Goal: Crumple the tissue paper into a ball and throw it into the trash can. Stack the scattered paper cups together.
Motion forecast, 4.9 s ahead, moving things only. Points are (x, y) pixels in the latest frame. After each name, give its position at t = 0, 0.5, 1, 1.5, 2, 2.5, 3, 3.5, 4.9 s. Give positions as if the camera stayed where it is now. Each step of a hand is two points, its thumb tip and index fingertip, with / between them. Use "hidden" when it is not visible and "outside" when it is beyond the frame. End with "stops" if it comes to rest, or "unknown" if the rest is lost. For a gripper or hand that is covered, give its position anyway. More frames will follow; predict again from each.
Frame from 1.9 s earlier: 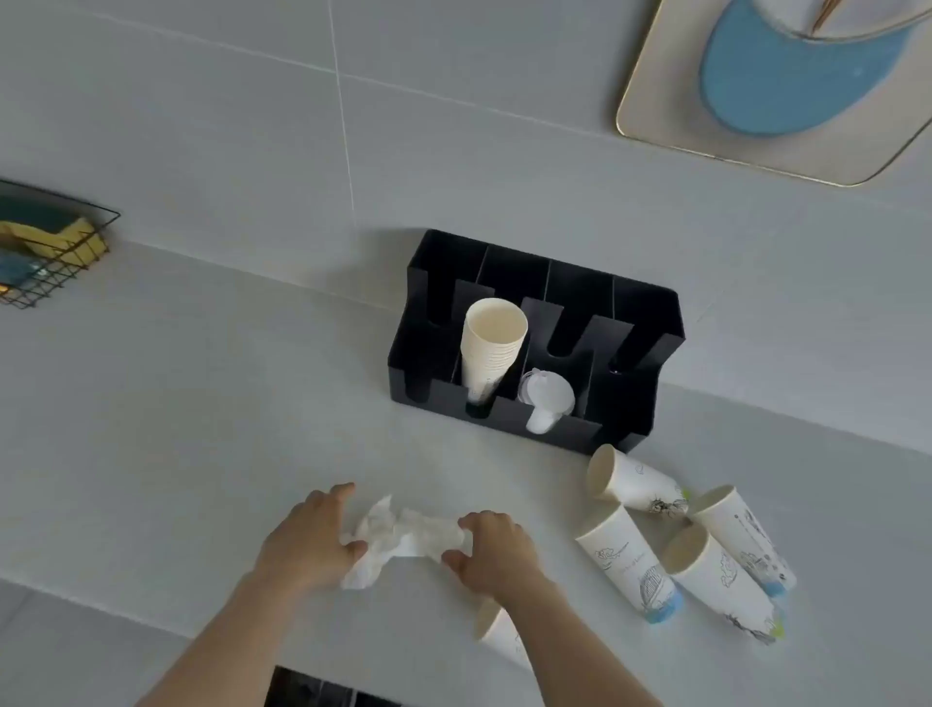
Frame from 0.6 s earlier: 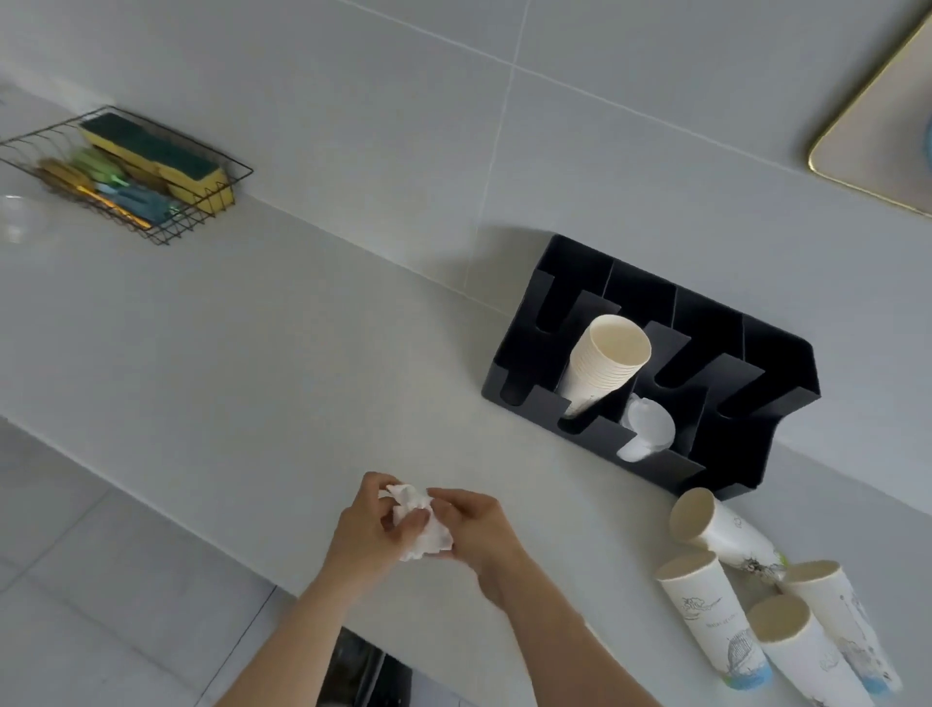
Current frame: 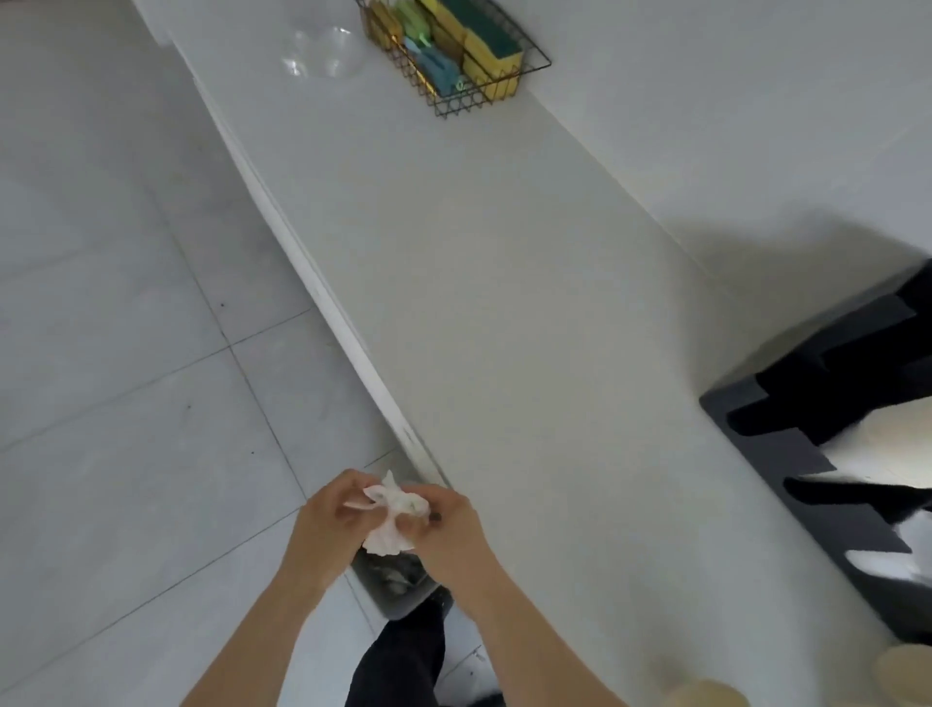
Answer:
white tissue paper: (389, 515) (392, 557) (386, 537) (401, 533) (426, 527) hidden hidden hidden hidden
printed paper cup with blue-green base: outside outside outside outside outside outside outside (785, 689) (770, 616)
printed paper cup with blue base: outside outside outside outside outside outside outside outside (847, 630)
left hand: (382, 518)/(385, 499) (386, 554)/(387, 541) (380, 555)/(364, 529) (334, 533)/(321, 490) (422, 389)/(415, 330) (775, 539)/(778, 458) outside/(820, 679) (766, 706)/(821, 623) (792, 678)/(849, 573)
right hand: (403, 521)/(388, 504) (401, 554)/(405, 545) (396, 542)/(415, 516) (372, 544)/(384, 495) (487, 410)/(503, 354) (822, 605)/(879, 573) outside outside (824, 644)/(885, 619)

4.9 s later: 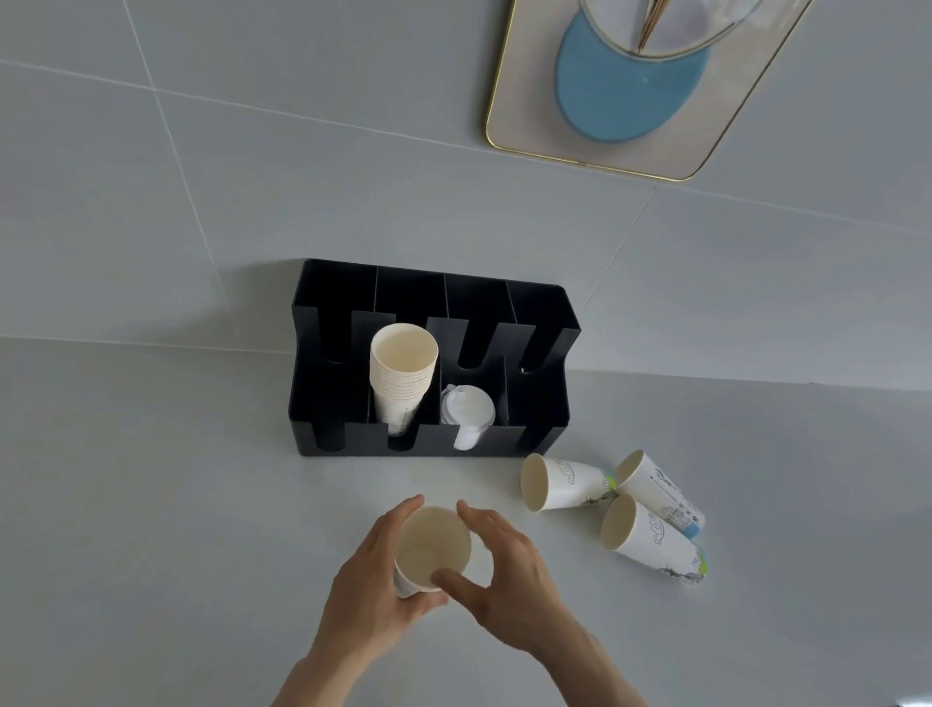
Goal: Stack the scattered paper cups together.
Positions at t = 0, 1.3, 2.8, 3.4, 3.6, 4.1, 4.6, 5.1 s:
printed paper cup with blue-green base: (419, 574) (423, 565) (434, 548) (436, 552) (435, 548) (439, 544) (441, 543) (437, 550)
printed paper cup with green base: (565, 483) (458, 516) (442, 531) hidden hidden hidden hidden hidden
printed paper cup with green base: (652, 538) (652, 538) (531, 449) (447, 529) (448, 527) (451, 527) (452, 526) hidden
printed paper cup with blue base: (660, 493) (660, 493) (660, 493) (660, 493) (660, 493) (660, 493) (536, 465) (481, 488)
left hand: (452, 601)/(420, 500) (462, 585)/(426, 494) (467, 587)/(434, 494) (457, 581)/(421, 479) (468, 585)/(431, 488) (471, 586)/(438, 487) stops
right hand: (430, 572)/(459, 498) (447, 546)/(473, 454) (531, 472)/(578, 401) (441, 565)/(467, 480) (454, 555)/(478, 478) (610, 553)/(626, 484) (529, 465)/(567, 417) (469, 517)/(504, 435)

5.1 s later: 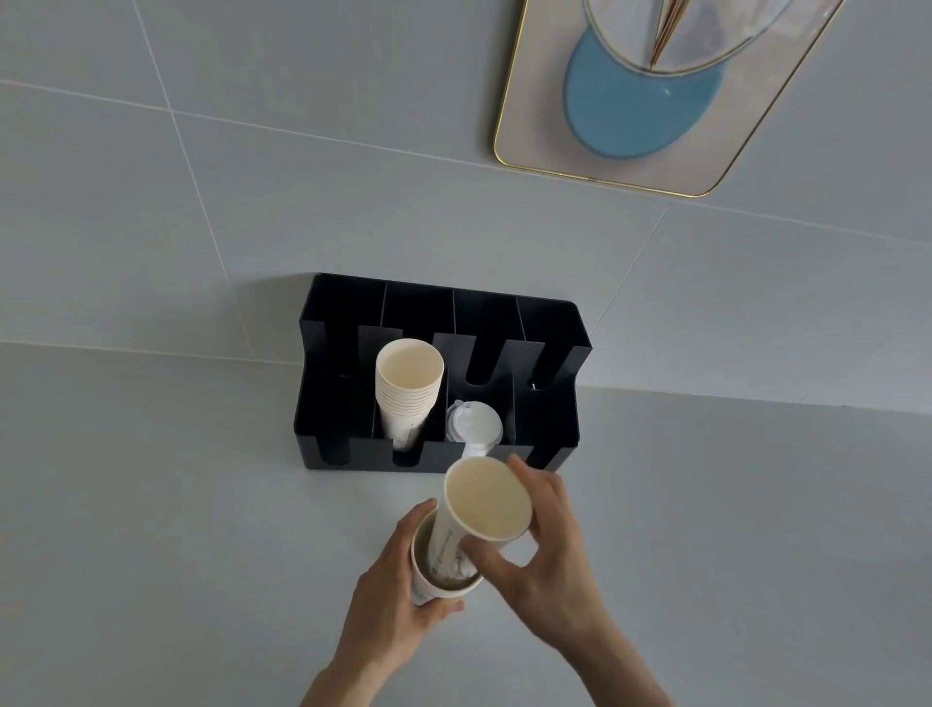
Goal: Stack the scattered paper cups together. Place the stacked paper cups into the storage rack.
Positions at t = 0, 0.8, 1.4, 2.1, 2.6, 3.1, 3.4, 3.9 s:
printed paper cup with blue-green base: (438, 571) (440, 569) (445, 571) (451, 533) (443, 364) (411, 348) (415, 352) (412, 374)
printed paper cup with blue base: (475, 518) (447, 546) (454, 553) (474, 504) (475, 219) (420, 205) (421, 240) (418, 293)
left hand: (473, 611)/(438, 510) (460, 614)/(426, 516) (413, 516)/(410, 530) (418, 484)/(426, 500) (409, 271)/(416, 296) (384, 260)/(389, 280) (386, 291)/(394, 305) (382, 346)/(384, 340)
right hand: (465, 545)/(504, 459) (435, 592)/(474, 499) (493, 543)/(487, 547) (499, 496)/(483, 498) (498, 287)/(490, 303) (462, 284)/(455, 293) (463, 307)/(453, 308) (450, 350)/(444, 348)

